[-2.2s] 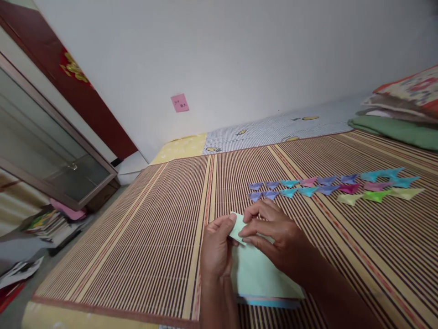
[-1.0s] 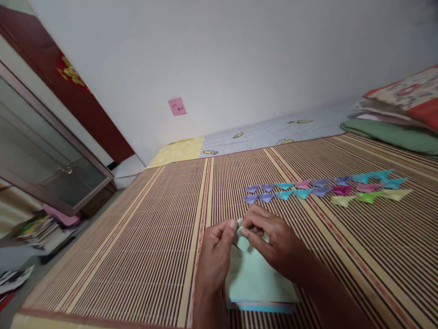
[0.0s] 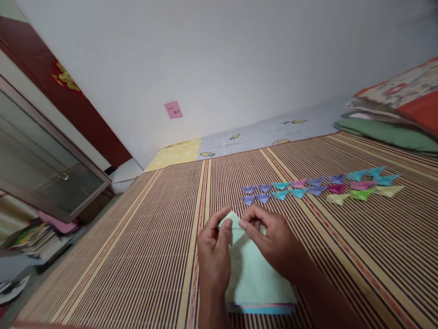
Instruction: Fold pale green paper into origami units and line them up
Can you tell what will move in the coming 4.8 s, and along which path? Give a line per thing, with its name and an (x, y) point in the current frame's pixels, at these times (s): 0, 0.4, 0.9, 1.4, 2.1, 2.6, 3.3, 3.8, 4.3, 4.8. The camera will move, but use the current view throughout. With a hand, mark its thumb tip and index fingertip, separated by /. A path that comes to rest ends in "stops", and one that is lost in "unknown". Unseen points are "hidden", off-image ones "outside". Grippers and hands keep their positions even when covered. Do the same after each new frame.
pale green folded origami paper: (233, 227) (236, 223) (236, 222) (238, 224) (247, 228) (249, 232) (240, 229) (242, 229) (253, 230) (253, 234)
left hand: (230, 218)/(230, 216) (233, 221)/(233, 225) (231, 219)/(231, 220) (232, 218)/(230, 222) (243, 221)/(243, 227) (245, 224)/(246, 236) (234, 221)/(235, 233) (242, 222)/(239, 238) (246, 223)/(248, 237) (244, 222)/(246, 236)
right hand: (242, 220)/(246, 230) (246, 219)/(248, 229) (242, 220)/(246, 230) (245, 220)/(249, 229) (249, 213)/(248, 222) (245, 217)/(247, 227) (245, 223)/(249, 233) (242, 220)/(246, 230) (250, 210)/(253, 223) (247, 213)/(253, 225)

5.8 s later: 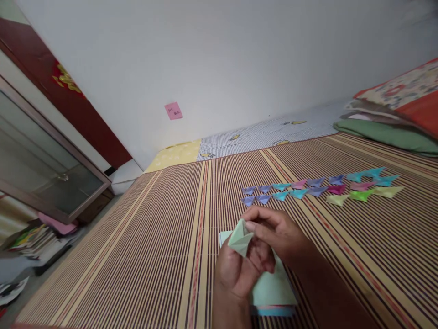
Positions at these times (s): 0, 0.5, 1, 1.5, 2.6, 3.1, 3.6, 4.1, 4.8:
pale green folded origami paper: (240, 238) (245, 230) (247, 231) (249, 234) (229, 231) (231, 226) (235, 225) (239, 224) (239, 226)
left hand: (252, 225)/(258, 238) (236, 224)/(233, 229) (240, 223)/(235, 227) (246, 221)/(252, 234) (228, 219)/(230, 226) (233, 220)/(230, 228) (235, 218)/(238, 224) (237, 219)/(244, 223) (236, 221)/(245, 226)
right hand: (245, 222)/(243, 226) (246, 217)/(247, 223) (246, 217)/(246, 225) (242, 216)/(243, 228) (246, 231)/(227, 226) (240, 227)/(232, 235) (244, 228)/(243, 237) (244, 224)/(247, 233) (243, 222)/(246, 232)

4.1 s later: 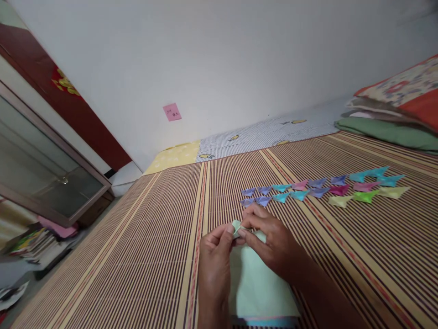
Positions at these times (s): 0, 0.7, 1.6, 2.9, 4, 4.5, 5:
pale green folded origami paper: (237, 228) (237, 231) (240, 237) (251, 238) (233, 225) (235, 228) (241, 227)
left hand: (235, 223)/(242, 228) (234, 226)/(244, 231) (238, 228)/(247, 242) (252, 231)/(256, 241) (234, 223)/(238, 235) (236, 227)/(239, 237) (242, 227)/(244, 230)
right hand: (242, 228)/(246, 239) (242, 227)/(244, 237) (241, 232)/(240, 232) (248, 226)/(255, 233) (242, 226)/(247, 241) (241, 228)/(246, 245) (246, 220)/(246, 228)

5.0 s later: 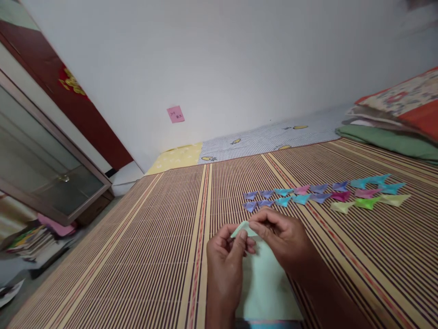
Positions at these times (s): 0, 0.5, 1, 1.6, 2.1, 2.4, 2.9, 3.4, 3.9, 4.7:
pale green folded origami paper: (245, 229) (248, 231) (248, 237) (247, 234) (253, 237) (249, 239) (248, 239) (257, 239) (246, 230) (256, 230)
left hand: (247, 229)/(248, 232) (242, 230)/(246, 229) (242, 230)/(245, 232) (249, 231)/(255, 245) (245, 227)/(256, 250) (257, 239)/(259, 251) (254, 232)/(256, 250) (257, 233)/(261, 254) (245, 226)/(246, 239) (256, 238)/(253, 235)
right hand: (250, 222)/(250, 230) (250, 222)/(251, 230) (247, 225)/(247, 232) (250, 222)/(254, 235) (254, 222)/(259, 236) (251, 227)/(257, 241) (249, 223)/(253, 238) (253, 221)/(262, 237) (259, 212)/(254, 227) (254, 214)/(257, 227)

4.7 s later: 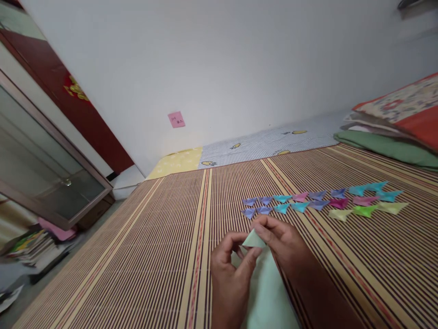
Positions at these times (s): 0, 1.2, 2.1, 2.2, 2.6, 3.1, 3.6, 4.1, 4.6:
pale green folded origami paper: (254, 239) (248, 241) (251, 246) (254, 248) (264, 241) (245, 238) (246, 239) (247, 239) (249, 242)
left hand: (254, 247)/(251, 243) (246, 245)/(249, 230) (248, 244)/(243, 230) (249, 245)/(246, 232) (262, 245)/(264, 233) (254, 235)/(256, 240) (239, 228)/(250, 244) (240, 230)/(252, 240) (242, 231)/(252, 249)
right hand: (252, 224)/(255, 236) (249, 224)/(249, 230) (251, 233)/(251, 227) (253, 233)/(254, 228) (263, 226)/(264, 225) (258, 230)/(255, 234) (255, 230)/(255, 238) stops

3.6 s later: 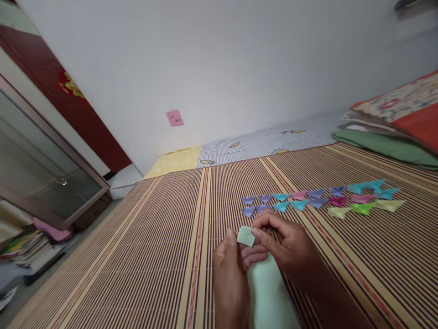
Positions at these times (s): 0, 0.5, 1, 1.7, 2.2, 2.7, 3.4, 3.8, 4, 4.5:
pale green folded origami paper: (246, 237) (247, 237) (249, 240) (251, 246) (255, 245) (257, 246) (245, 235) (246, 232) (243, 232) (240, 233)
left hand: (239, 226)/(250, 242) (240, 228)/(252, 238) (242, 230)/(252, 247) (255, 238)/(259, 256) (266, 246)/(268, 256) (260, 240)/(268, 258) (247, 234)/(249, 242) (244, 244)/(242, 235) (241, 243)/(240, 235) (239, 242)/(238, 236)
right hand: (255, 228)/(255, 236) (254, 229)/(254, 238) (253, 229)/(256, 239) (250, 231)/(254, 242) (250, 229)/(258, 243) (251, 231)/(256, 243) (252, 229)/(258, 243) (251, 224)/(260, 238) (250, 226)/(252, 226) (248, 240)/(245, 238)

